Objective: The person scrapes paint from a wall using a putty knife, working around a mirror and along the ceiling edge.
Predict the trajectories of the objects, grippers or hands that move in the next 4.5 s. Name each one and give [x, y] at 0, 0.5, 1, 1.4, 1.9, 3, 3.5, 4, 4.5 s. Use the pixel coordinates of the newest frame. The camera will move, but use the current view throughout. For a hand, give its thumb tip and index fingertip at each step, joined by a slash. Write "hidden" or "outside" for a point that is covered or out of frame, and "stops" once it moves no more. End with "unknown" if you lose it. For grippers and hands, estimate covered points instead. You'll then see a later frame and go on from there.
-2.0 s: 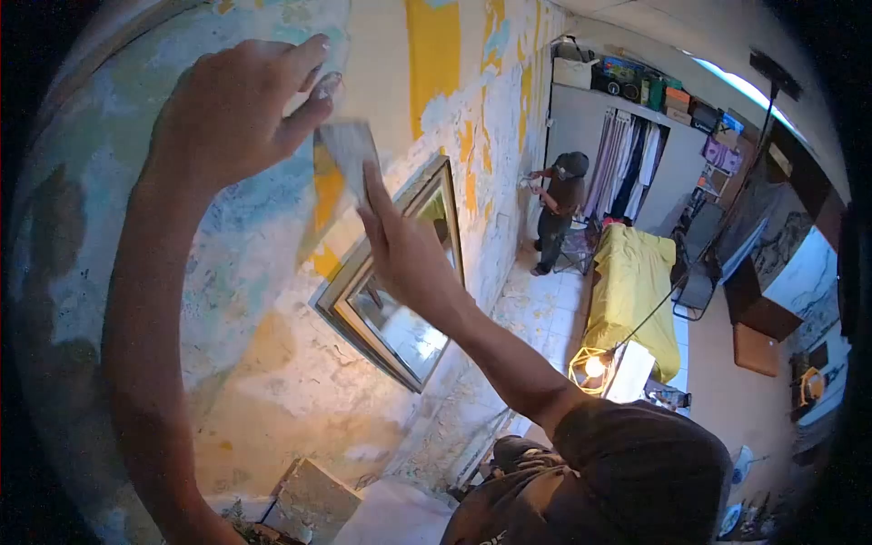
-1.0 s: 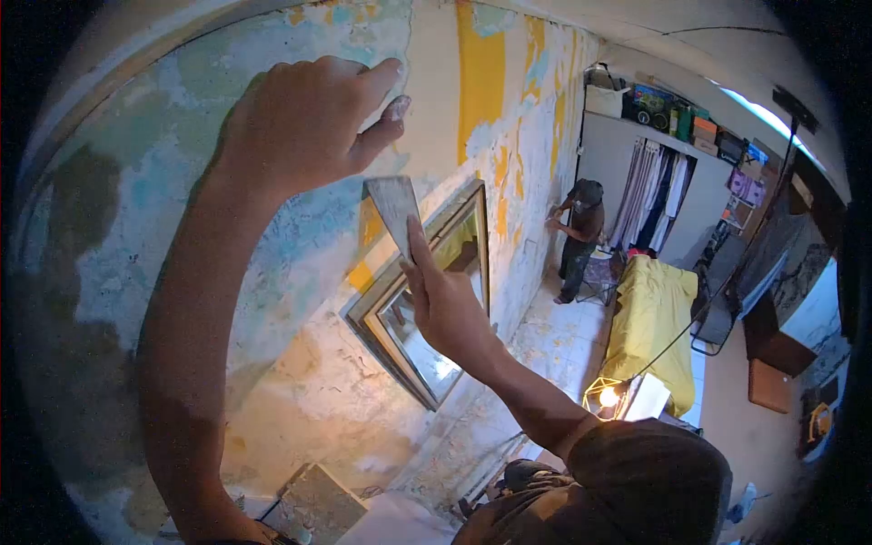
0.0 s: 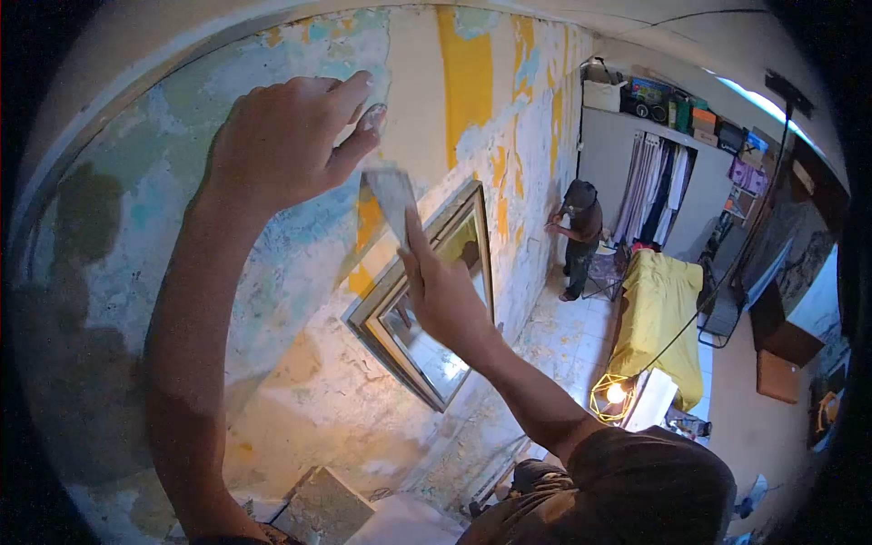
metal putty knife: [401, 211] [410, 244] [463, 338] [499, 276] [446, 237] [407, 239] [408, 229] [421, 220] [407, 241]
left hand: [361, 118]/[348, 86] [359, 124]/[347, 95] [374, 198]/[372, 167] [387, 178]/[379, 150] stops
right hand: [404, 257]/[414, 208] [419, 285]/[425, 238] [468, 355]/[471, 335] [499, 293]/[496, 286] [448, 278]/[449, 238] [403, 278]/[419, 234] [404, 268]/[420, 226] [415, 257]/[436, 217] [406, 280]/[419, 237]

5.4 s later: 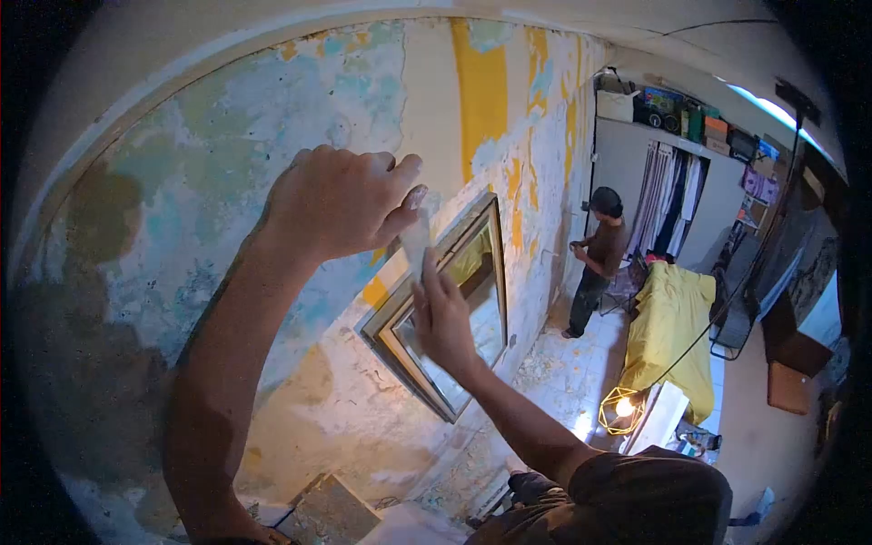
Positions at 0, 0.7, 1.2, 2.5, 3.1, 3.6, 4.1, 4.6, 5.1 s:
metal putty knife: [420, 251] [425, 249] [431, 244] [444, 244] [439, 245] [441, 244] [460, 220] [456, 229] [446, 242]
right hand: [419, 285]/[435, 247] [421, 284]/[439, 245] [428, 279]/[443, 243] [432, 277]/[448, 241] [437, 276]/[450, 244] [438, 276]/[453, 243] [449, 247]/[460, 224] [448, 253]/[462, 227] [446, 264]/[457, 238]

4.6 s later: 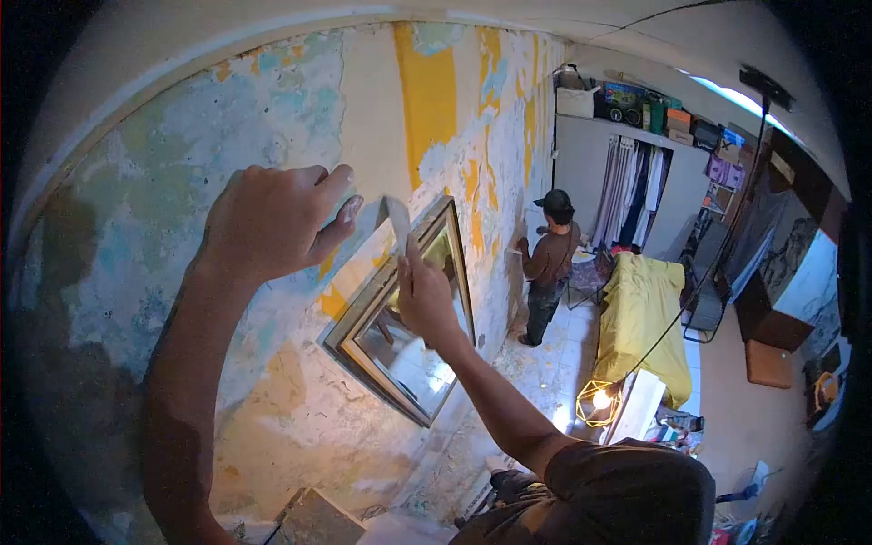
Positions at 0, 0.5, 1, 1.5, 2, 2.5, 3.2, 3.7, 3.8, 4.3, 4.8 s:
right hand: [397, 262]/[411, 234] [396, 273]/[407, 246] [403, 260]/[409, 243] [404, 259]/[408, 239] [406, 250]/[408, 237] [407, 255]/[409, 236] [410, 241]/[408, 242] [413, 240]/[410, 233] [410, 246]/[410, 236] [408, 242]/[410, 237] [412, 239]/[414, 233]

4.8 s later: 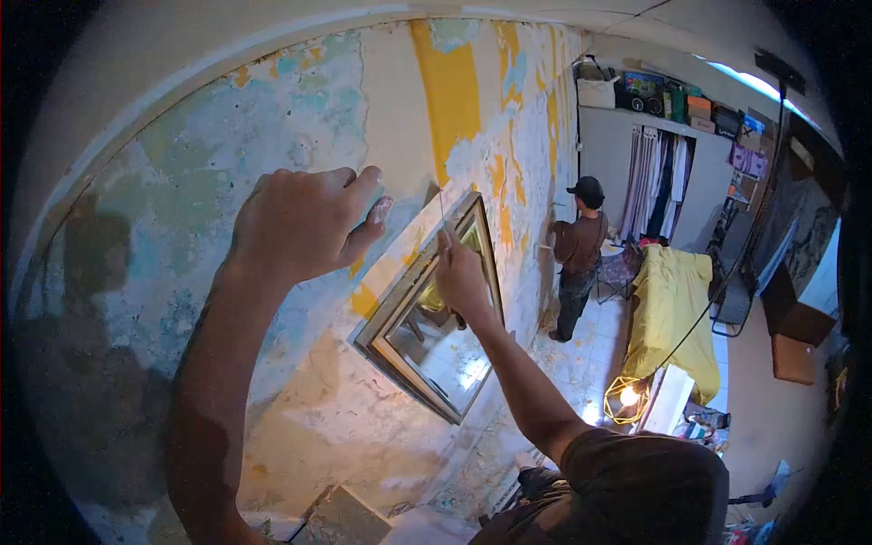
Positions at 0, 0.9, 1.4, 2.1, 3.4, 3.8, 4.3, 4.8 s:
metal putty knife: [444, 226] [451, 213] [459, 241] [448, 227] [444, 228] [441, 227] [440, 223] [437, 230]
right hand: [441, 236]/[443, 231] [445, 225]/[446, 219] [457, 256]/[463, 231] [449, 251]/[452, 214] [448, 254]/[450, 218] [444, 254]/[449, 217] [446, 249]/[450, 212] [441, 260]/[447, 220]

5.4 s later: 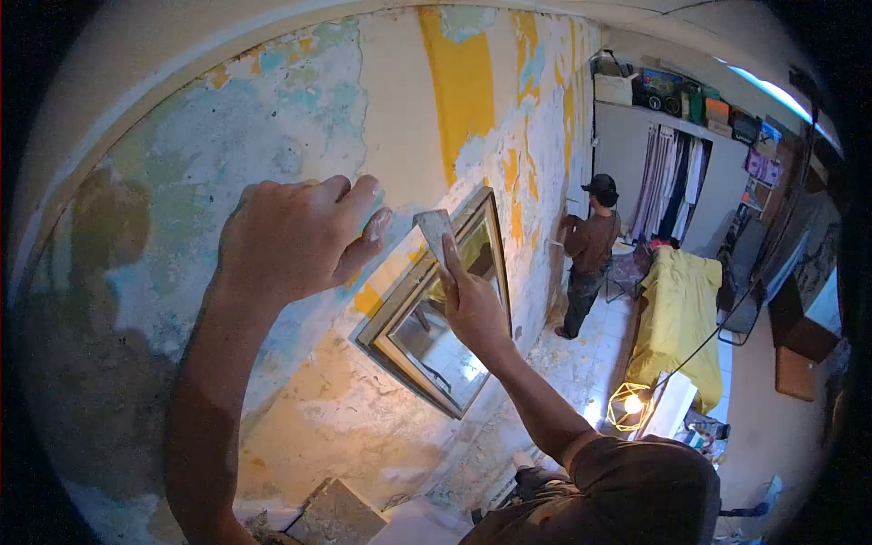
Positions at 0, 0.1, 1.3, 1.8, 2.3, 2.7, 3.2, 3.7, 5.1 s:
metal putty knife: [440, 243] [439, 239] [436, 239] [447, 217] [442, 233] [448, 215] [446, 232] [445, 231] [455, 219]
right hand: [439, 274]/[452, 233] [438, 274]/[451, 232] [434, 273]/[449, 228] [438, 254]/[457, 215] [438, 263]/[454, 223] [443, 246]/[462, 207] [443, 261]/[457, 222] [443, 261]/[461, 220] [452, 236]/[466, 206]

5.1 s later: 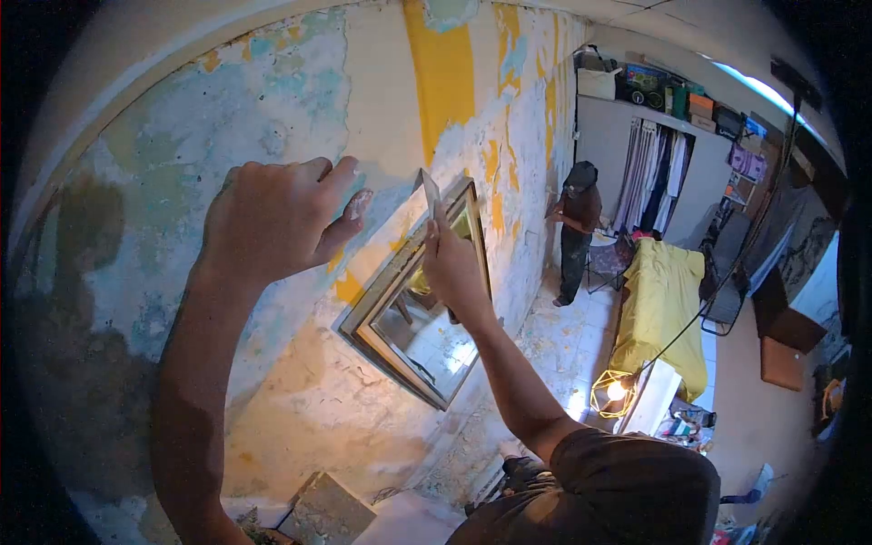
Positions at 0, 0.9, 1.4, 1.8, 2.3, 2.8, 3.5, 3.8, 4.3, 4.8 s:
metal putty knife: [435, 204] [423, 225] [428, 215] [426, 216] [422, 221] [420, 219] [473, 348] [497, 420] [473, 419] [460, 418]
left hand: [336, 216]/[332, 169] [344, 214]/[336, 175] [351, 199]/[341, 178] [352, 201]/[341, 174] [348, 208]/[342, 170] [356, 211]/[342, 171] [351, 191]/[336, 167] [324, 274]/[312, 293] [471, 420]/[472, 419] [444, 421]/[453, 427]
right hand: [432, 222]/[446, 193] [424, 255]/[435, 214] [428, 254]/[434, 225] [430, 251]/[432, 209] [418, 258]/[433, 216] [419, 255]/[433, 211] [471, 362]/[479, 328] [501, 434]/[503, 412] [486, 438]/[484, 413] [490, 444]/[495, 445]

